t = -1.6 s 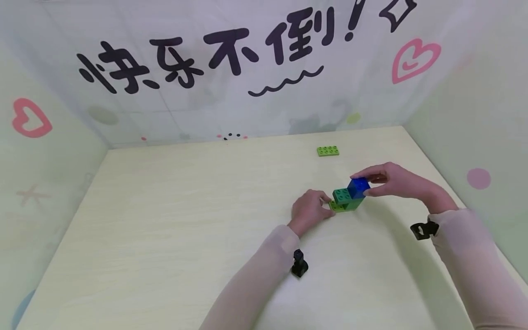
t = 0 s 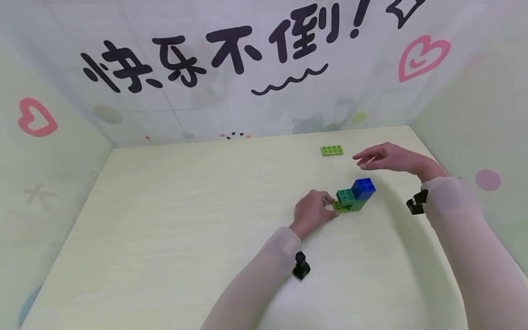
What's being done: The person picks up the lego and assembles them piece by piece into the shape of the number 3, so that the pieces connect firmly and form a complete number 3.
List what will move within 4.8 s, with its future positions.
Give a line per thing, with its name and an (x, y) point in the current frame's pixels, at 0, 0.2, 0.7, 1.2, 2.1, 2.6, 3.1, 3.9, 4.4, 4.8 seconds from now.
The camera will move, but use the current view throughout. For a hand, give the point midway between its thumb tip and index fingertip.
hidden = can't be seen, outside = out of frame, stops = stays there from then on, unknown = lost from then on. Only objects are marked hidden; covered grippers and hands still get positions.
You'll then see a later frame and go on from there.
right hand: (350, 164) (349, 163) (346, 161) (343, 159) (337, 155) (333, 151) stops

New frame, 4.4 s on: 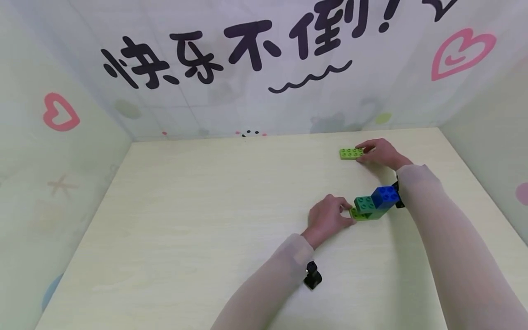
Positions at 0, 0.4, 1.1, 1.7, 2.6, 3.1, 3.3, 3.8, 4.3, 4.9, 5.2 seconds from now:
lime green flat lego plate: (351, 153) (354, 153) (361, 151) (360, 151) (361, 155) (365, 159) (368, 163) (373, 170) (376, 176) (379, 184) (381, 187)
right hand: (349, 153) (351, 153) (358, 153) (358, 152) (359, 156) (364, 161) (367, 165) (372, 172) (376, 177) (379, 185) (381, 188)

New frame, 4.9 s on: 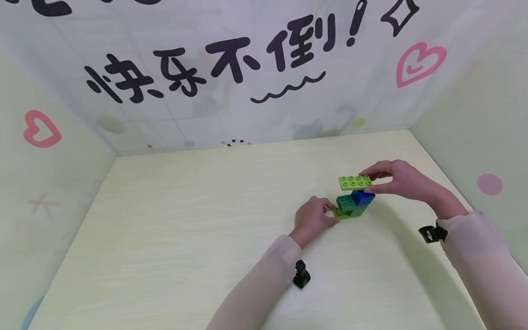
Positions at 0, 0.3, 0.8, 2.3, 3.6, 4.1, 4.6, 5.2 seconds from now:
left hand: (329, 214) (329, 214) (329, 214) (329, 213) (328, 213) (323, 209) (319, 207) (331, 204)
right hand: (355, 183) (357, 186) (358, 188) (356, 190) (356, 190) (362, 175) (361, 182) (361, 198)

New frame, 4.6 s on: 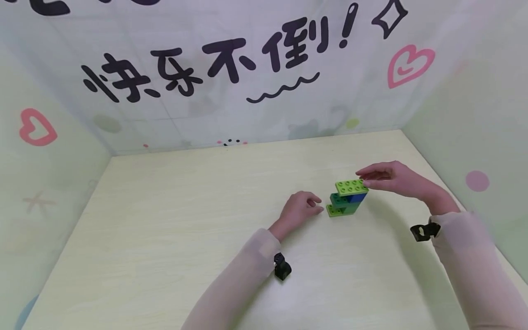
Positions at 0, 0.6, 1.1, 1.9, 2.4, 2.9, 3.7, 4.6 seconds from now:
lime green flat lego plate: (351, 187) (352, 187) (352, 187) (343, 174) (336, 167) (330, 168) (326, 171) (324, 175)
green and blue lego assembly: (346, 204) (346, 203) (346, 202) (343, 197) (340, 192) (338, 191) stops
left hand: (314, 205) (325, 202) (327, 201) (324, 194) (320, 189) (319, 189) (316, 189) (314, 191)
right hand: (354, 179) (355, 195) (352, 196) (348, 188) (343, 184) (339, 183) (337, 185) (335, 187)

